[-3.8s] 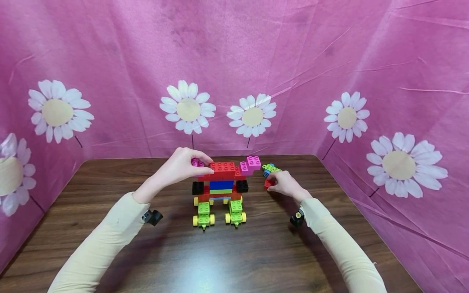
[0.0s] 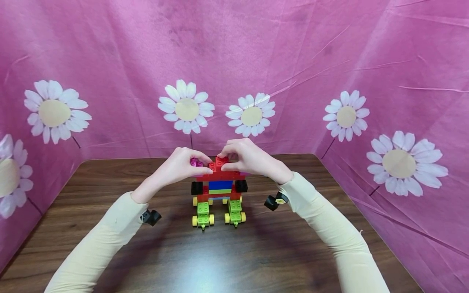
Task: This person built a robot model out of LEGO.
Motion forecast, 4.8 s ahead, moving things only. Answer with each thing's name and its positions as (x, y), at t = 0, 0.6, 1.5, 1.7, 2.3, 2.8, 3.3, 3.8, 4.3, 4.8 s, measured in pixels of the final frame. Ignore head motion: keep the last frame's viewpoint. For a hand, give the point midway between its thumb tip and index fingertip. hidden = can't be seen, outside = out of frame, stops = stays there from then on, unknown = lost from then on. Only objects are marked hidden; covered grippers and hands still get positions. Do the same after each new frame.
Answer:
small lime green square brick: hidden hidden (154, 185) (154, 185) (154, 185) (154, 185) (153, 179) (166, 159) (186, 146) (209, 149)
left hand: (216, 169) (216, 169) (203, 154) (183, 147) (156, 175) (155, 187) (155, 179) (168, 159) (188, 146) (210, 150)
right hand: (223, 166) (225, 165) (230, 164) (230, 165) (230, 165) (230, 166) (231, 166) (232, 166) (234, 166) (237, 169)

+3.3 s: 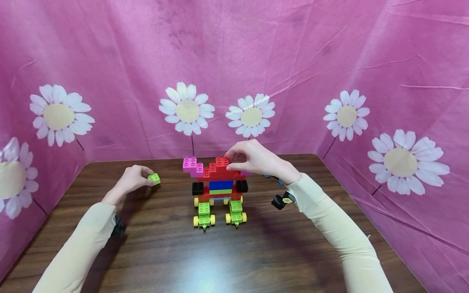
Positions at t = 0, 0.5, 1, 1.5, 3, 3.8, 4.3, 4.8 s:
small lime green square brick: (154, 179) (166, 160) (184, 146) (206, 149) (223, 158) stops
left hand: (157, 180) (168, 160) (188, 147) (209, 150) (227, 158) stops

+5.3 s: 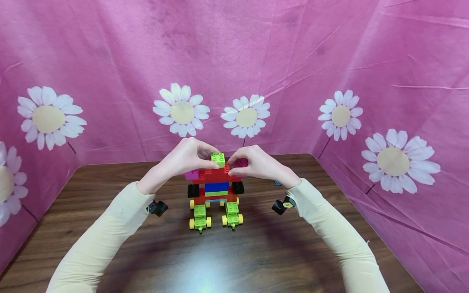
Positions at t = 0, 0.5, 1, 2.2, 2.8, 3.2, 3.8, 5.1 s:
lime green car base with blue wheels: (276, 181) (276, 181) (276, 181) (273, 173) (271, 163) (265, 149) (242, 143) (211, 156)
left hand: (224, 162) (222, 161) (221, 161) (213, 169) (208, 172) (204, 173) (198, 174) (193, 175)
right hand: (232, 171) (253, 146) (273, 149) (276, 173) (277, 161) (273, 145) (253, 139) (219, 154)

